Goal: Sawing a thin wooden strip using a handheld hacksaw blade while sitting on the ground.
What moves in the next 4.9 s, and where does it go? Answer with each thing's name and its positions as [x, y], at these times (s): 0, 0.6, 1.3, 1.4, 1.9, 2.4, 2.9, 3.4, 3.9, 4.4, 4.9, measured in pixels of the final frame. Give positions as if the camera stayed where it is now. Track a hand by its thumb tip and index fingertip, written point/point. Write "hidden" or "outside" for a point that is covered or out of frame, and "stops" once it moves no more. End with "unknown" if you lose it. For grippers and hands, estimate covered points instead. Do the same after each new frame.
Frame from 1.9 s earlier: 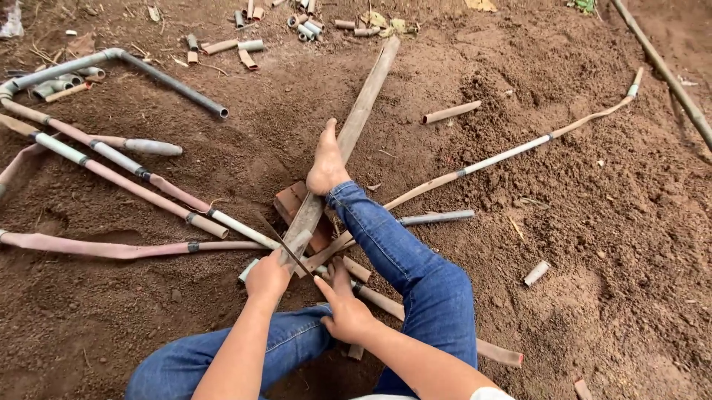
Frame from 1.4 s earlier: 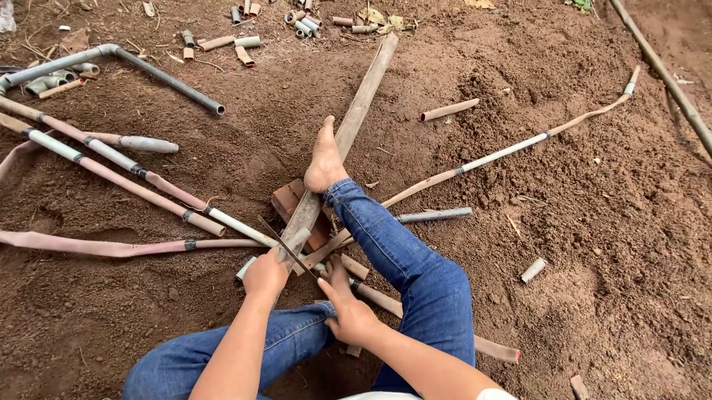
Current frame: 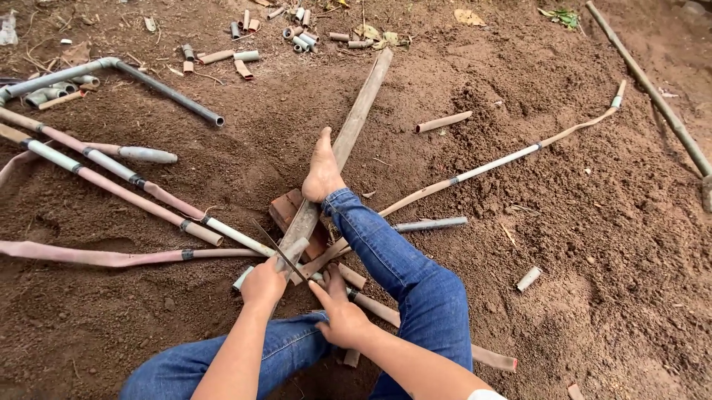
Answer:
right hand: [326, 121]/[332, 151] [324, 117]/[333, 152] [326, 117]/[333, 148] [324, 117]/[331, 147] [310, 170]/[328, 125] [312, 174]/[326, 126] [310, 166]/[323, 122] [322, 116]/[331, 150] [322, 117]/[331, 150] [309, 171]/[327, 126] [307, 170]/[324, 125]

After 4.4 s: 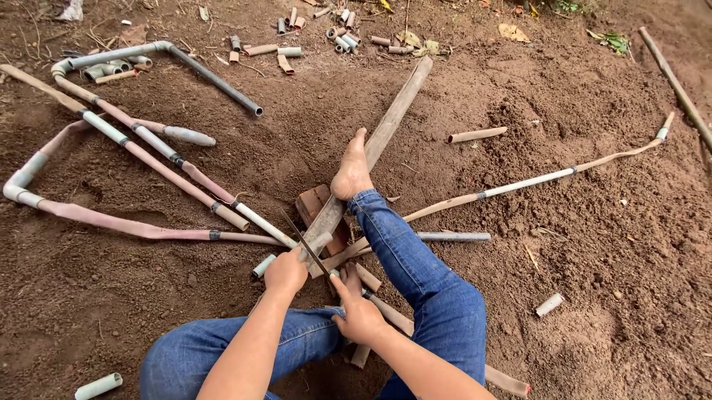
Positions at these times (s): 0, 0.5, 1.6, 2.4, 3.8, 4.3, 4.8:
right hand: [342, 167]/[366, 125] [341, 165]/[363, 123] [354, 116]/[369, 143] [362, 116]/[366, 147] [343, 166]/[365, 123] [342, 156]/[365, 125] [339, 161]/[364, 122]

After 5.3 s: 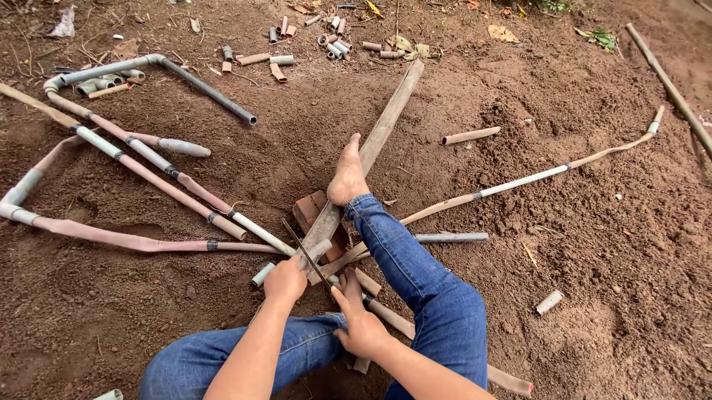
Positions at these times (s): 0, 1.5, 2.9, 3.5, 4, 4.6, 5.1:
hacksaw blade: [309, 258] [307, 256] [314, 263] [313, 263] [332, 269] [337, 255] [336, 257]
left hand: [301, 272]/[297, 259] [302, 272]/[298, 258] [304, 273]/[299, 259] [303, 269]/[295, 255] [310, 266]/[305, 267] [310, 269]/[298, 261] [295, 256]/[296, 260]
right hand: [358, 121]/[362, 153] [358, 126]/[365, 160] [364, 123]/[364, 157] [359, 127]/[352, 154] [344, 323]/[347, 281] [364, 318]/[363, 304] [366, 315]/[370, 297]

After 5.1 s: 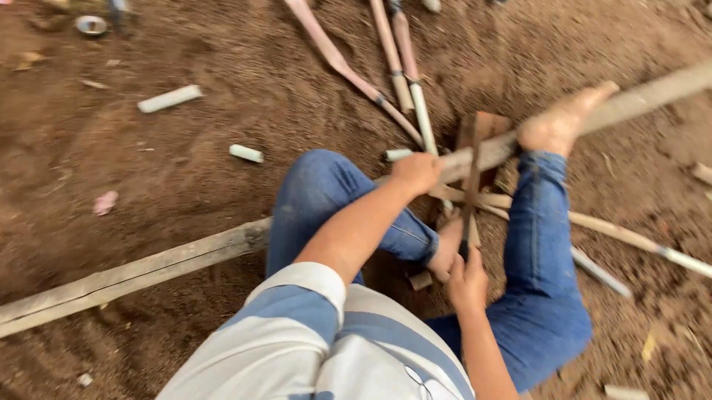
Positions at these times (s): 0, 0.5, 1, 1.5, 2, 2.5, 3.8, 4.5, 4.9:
hacksaw blade: [472, 191] [440, 194] [437, 207] [436, 199] [440, 191] [445, 187] [441, 172] [449, 178] [447, 171]
short grey PVC pipe: [436, 176] [424, 171] [421, 174] [428, 179] [428, 173] [431, 170] [428, 169] [424, 158] [424, 159]
left hand: [440, 163]/[432, 167] [424, 158]/[411, 173] [424, 162]/[408, 174] [428, 162]/[411, 173] [427, 158]/[411, 172] [433, 177]/[423, 171] [421, 174]/[427, 160] [419, 164]/[417, 160] [418, 169]/[420, 158]
right hand: [462, 257]/[473, 247] [443, 258]/[453, 236] [437, 270]/[446, 255] [439, 255]/[418, 268] [448, 254]/[454, 230] [450, 258]/[457, 225] [429, 250]/[452, 213] [435, 260]/[459, 215] [430, 246]/[452, 203]

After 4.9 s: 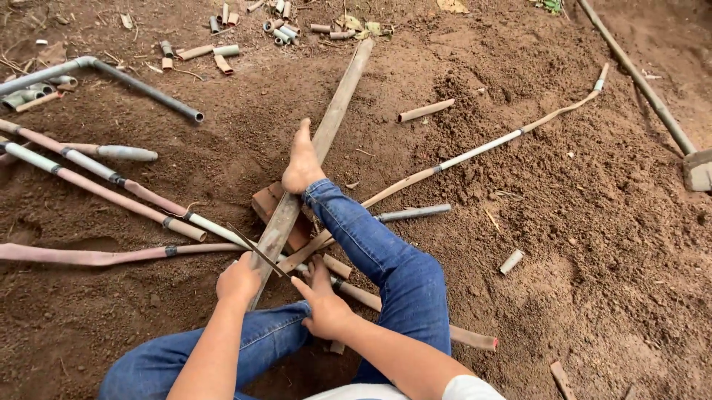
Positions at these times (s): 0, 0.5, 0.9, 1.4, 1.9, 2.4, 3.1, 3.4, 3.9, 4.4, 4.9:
left hand: [256, 271]/[252, 260] [257, 271]/[253, 264] [262, 269]/[256, 261] [259, 271]/[256, 260] [263, 270]/[255, 266] [260, 272]/[256, 264] [258, 272]/[258, 263] [260, 275]/[258, 268] [266, 274]/[260, 268] [304, 286]/[309, 284] [328, 280]/[320, 262]
right hand: [309, 323]/[293, 277] [308, 323]/[292, 277] [332, 338]/[313, 290] [331, 340]/[313, 292] [322, 336]/[304, 287] [320, 329]/[300, 282] [328, 338]/[313, 290] [312, 321]/[298, 277] [323, 325]/[305, 280] [331, 320]/[313, 275] [332, 329]/[318, 285]

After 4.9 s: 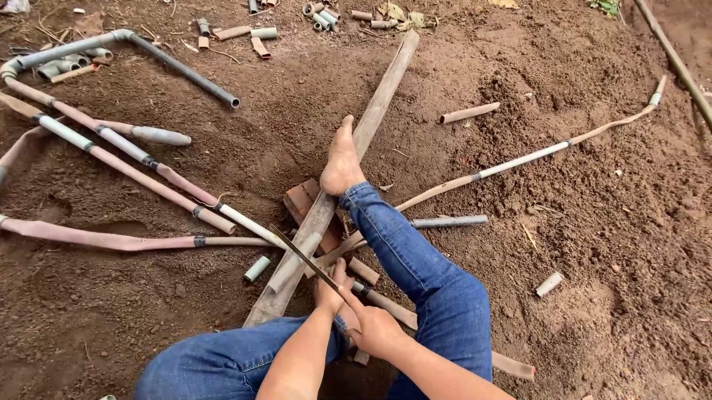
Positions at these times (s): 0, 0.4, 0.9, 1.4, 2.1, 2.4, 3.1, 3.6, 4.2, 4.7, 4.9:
short grey PVC pipe: [294, 262] [294, 262] [294, 262] [294, 262] [294, 262] [294, 262] [294, 262] [294, 262] [280, 271] [288, 269] [287, 267]
left hand: [350, 280]/[343, 260] [344, 271]/[334, 272] [336, 266]/[336, 276] [328, 273]/[333, 278] [343, 278]/[326, 270] [345, 282]/[322, 271] [345, 279]/[334, 271] [342, 307]/[336, 304] [286, 281]/[267, 262] [287, 279]/[280, 266] [284, 277]/[278, 265]
right hand: [354, 332]/[343, 286] [354, 334]/[344, 287] [355, 335]/[342, 288] [353, 335]/[339, 286] [349, 333]/[338, 283] [349, 335]/[339, 288] [348, 334]/[337, 285] [352, 333]/[333, 288] [336, 338]/[334, 291] [329, 347]/[330, 296] [336, 335]/[336, 295]

